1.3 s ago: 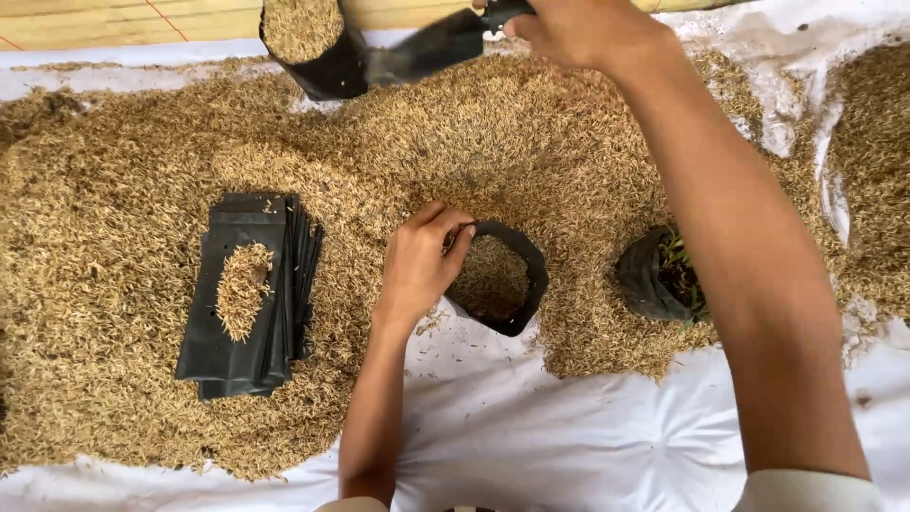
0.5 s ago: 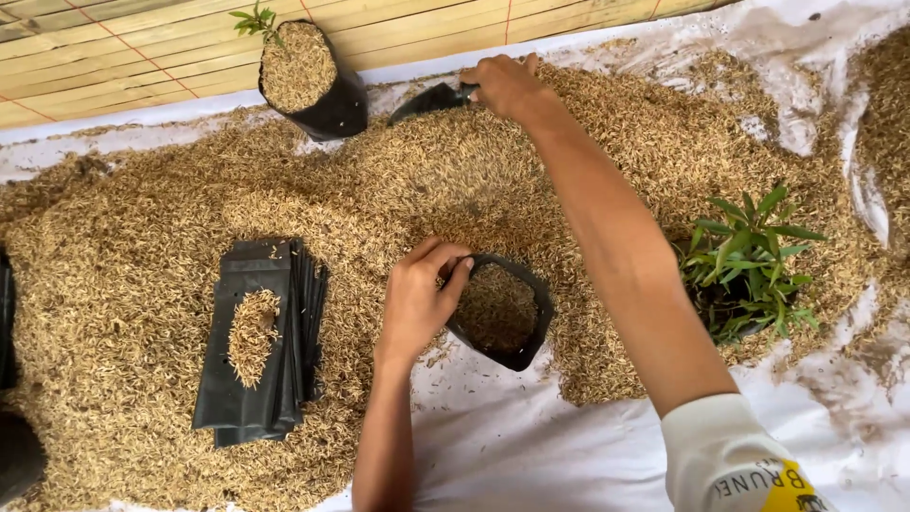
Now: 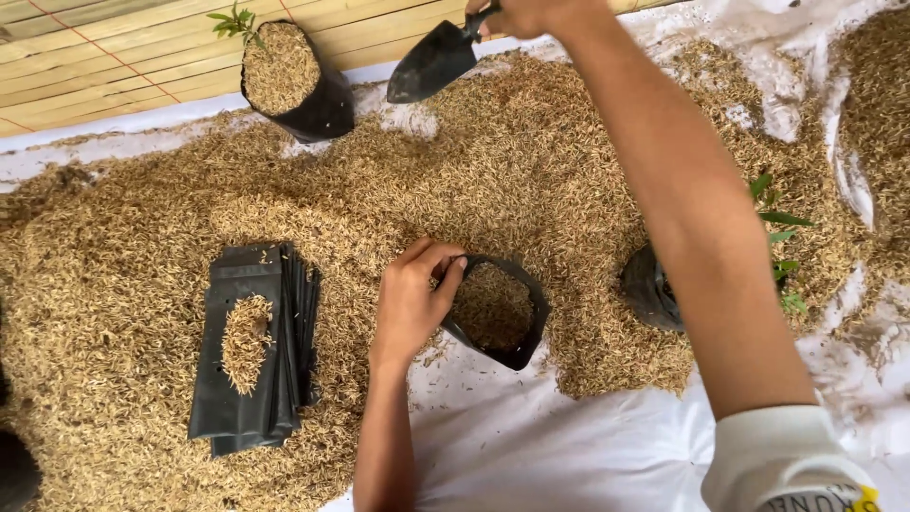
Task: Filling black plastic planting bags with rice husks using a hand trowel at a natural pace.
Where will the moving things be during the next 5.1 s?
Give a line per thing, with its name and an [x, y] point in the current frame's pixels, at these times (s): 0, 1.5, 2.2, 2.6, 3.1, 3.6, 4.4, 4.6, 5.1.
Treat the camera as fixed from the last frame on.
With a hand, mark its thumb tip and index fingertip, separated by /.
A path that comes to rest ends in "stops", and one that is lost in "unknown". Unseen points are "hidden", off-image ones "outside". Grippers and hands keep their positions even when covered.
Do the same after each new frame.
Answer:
black hand trowel: hidden [425, 80] [369, 141] [378, 138] [468, 70] [469, 73] [488, 52] [475, 55] [427, 129]

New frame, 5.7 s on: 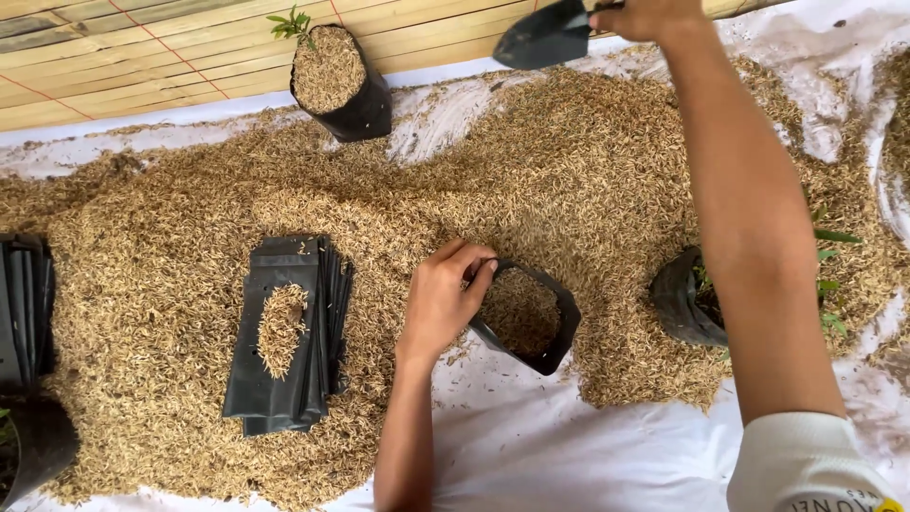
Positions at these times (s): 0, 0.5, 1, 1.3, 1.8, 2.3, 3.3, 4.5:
black hand trowel: [555, 33] [511, 99] [523, 110] [555, 122] [570, 143] [575, 140] [589, 230] [653, 243]
left hand: [486, 266]/[496, 254] [484, 265]/[495, 252] [486, 267]/[495, 254] [475, 278]/[485, 267] [478, 271]/[483, 261] [489, 274]/[491, 261] [478, 372]/[470, 309] [543, 339]/[461, 273]
right hand: [589, 24]/[602, 8] [541, 99]/[548, 107] [553, 107]/[554, 99] [584, 122]/[610, 127] [596, 159]/[626, 171] [606, 160]/[622, 172] [636, 243]/[639, 244] [689, 274]/[699, 242]

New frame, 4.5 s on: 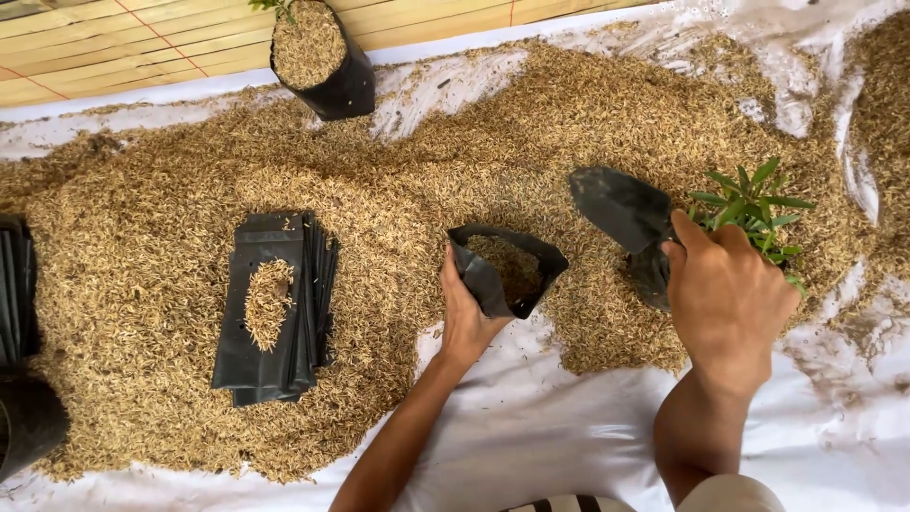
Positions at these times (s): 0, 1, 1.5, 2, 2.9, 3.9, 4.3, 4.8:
black hand trowel: [631, 213] [556, 180] [559, 184] [568, 189] [579, 207] [567, 209] [554, 201] [557, 184]
left hand: [528, 312]/[447, 248] [521, 301]/[450, 243] [523, 304]/[449, 240] [445, 211]/[465, 190] [464, 235]/[466, 231] [460, 229]/[462, 225] stops
right hand: [664, 243]/[674, 211] [584, 209]/[583, 191] [592, 209]/[585, 194] [581, 213]/[595, 208] [614, 223]/[618, 205] [596, 232]/[600, 218] [572, 220]/[572, 208] [588, 207]/[582, 195]

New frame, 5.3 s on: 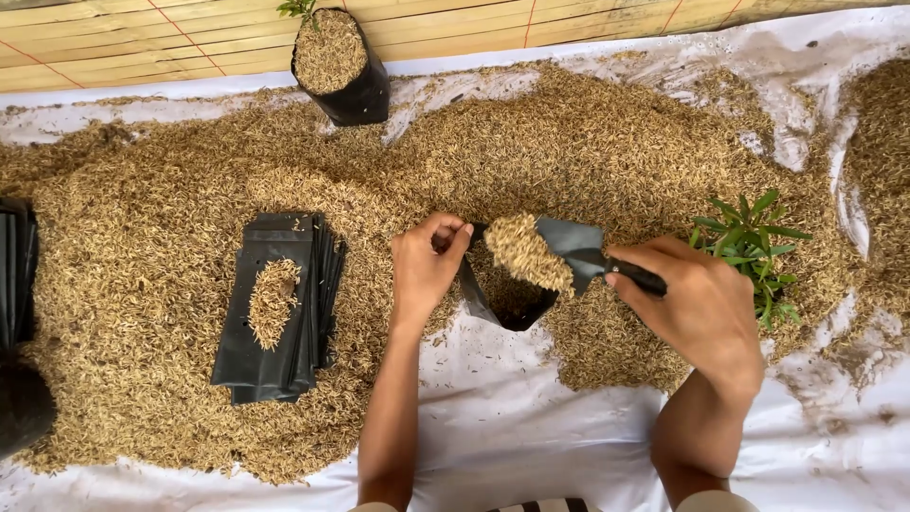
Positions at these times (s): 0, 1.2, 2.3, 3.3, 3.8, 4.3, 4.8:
black hand trowel: [566, 256] [546, 214] [568, 219] [642, 154] [583, 208] [600, 228] [577, 236]
left hand: [464, 231]/[464, 225] [470, 235]/[470, 235] [465, 232]/[467, 225] [474, 247]/[483, 235] [476, 243]/[490, 228] stops
right hand: [619, 272]/[610, 246] [574, 230]/[568, 218] [616, 241]/[609, 219] [607, 227]/[597, 205] [570, 211]/[563, 219] [582, 223]/[592, 256] [561, 230]/[588, 275]

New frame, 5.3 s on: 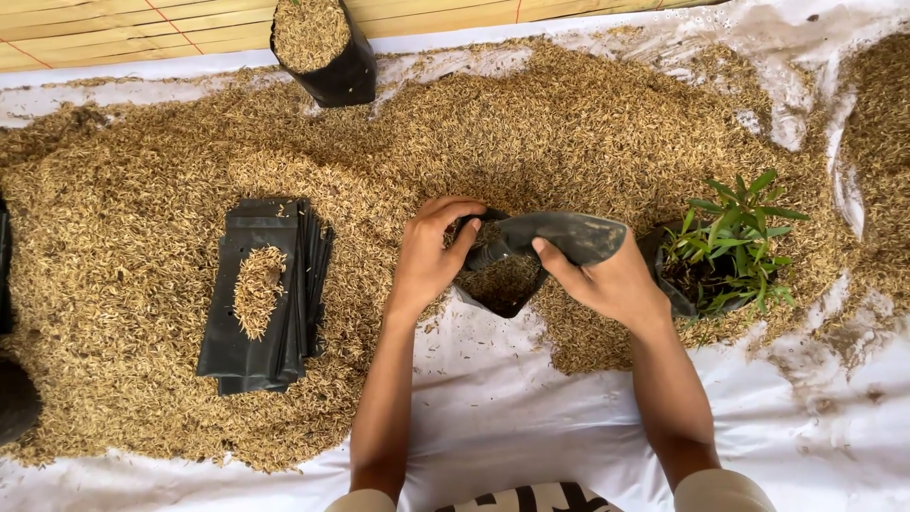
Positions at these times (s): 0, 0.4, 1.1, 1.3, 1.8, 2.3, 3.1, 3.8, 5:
black hand trowel: [547, 238] [560, 259] [560, 228] [553, 236] [533, 252] [521, 266] [526, 297] [550, 266] [524, 252]
left hand: [472, 223]/[482, 210] [473, 224]/[482, 209] [465, 223]/[468, 217] [466, 223]/[469, 218] [461, 223]/[462, 220] [462, 222]/[463, 219] [461, 220]/[463, 218] [473, 233]/[482, 223] [458, 227]/[460, 215]
right hand: [536, 240]/[543, 258] [546, 261]/[550, 260] [556, 231]/[561, 236] [552, 234]/[553, 237] [532, 254]/[530, 255] [516, 265]/[518, 267] [534, 291]/[530, 297] [556, 280]/[551, 279] [529, 248]/[525, 251]

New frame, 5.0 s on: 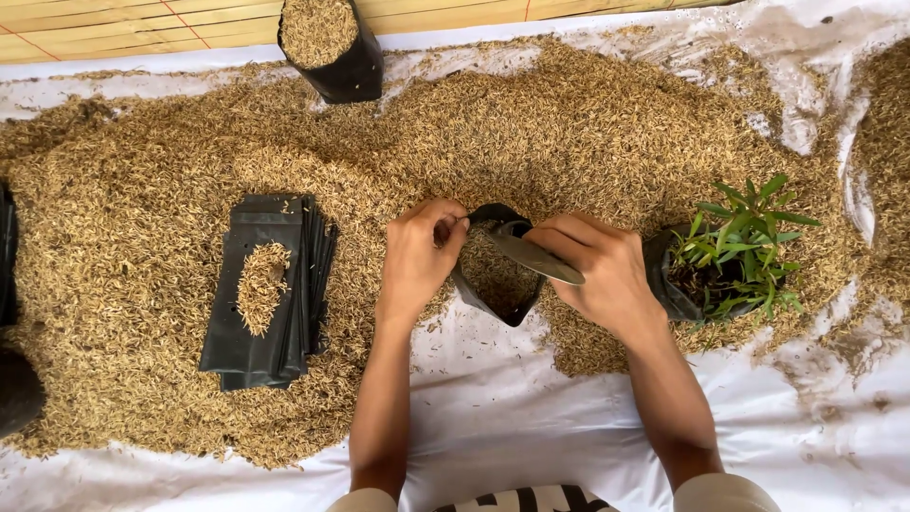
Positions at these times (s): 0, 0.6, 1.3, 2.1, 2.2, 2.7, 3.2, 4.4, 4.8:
black hand trowel: [529, 252] [505, 280] [498, 295] [524, 303] [527, 306] [518, 281] [540, 287] [543, 259] [500, 271]
left hand: [463, 225]/[465, 213] [462, 223]/[465, 215] [467, 230]/[467, 217] [466, 230]/[466, 220] [467, 232]/[466, 220] [454, 303]/[471, 296] stops
right hand: [535, 247]/[531, 251] [519, 275]/[503, 270] [510, 295]/[498, 287] [537, 304]/[530, 312] [538, 301]/[532, 308] [530, 281]/[522, 288] [552, 298]/[543, 300] [546, 252]/[540, 259] [507, 273]/[493, 252]

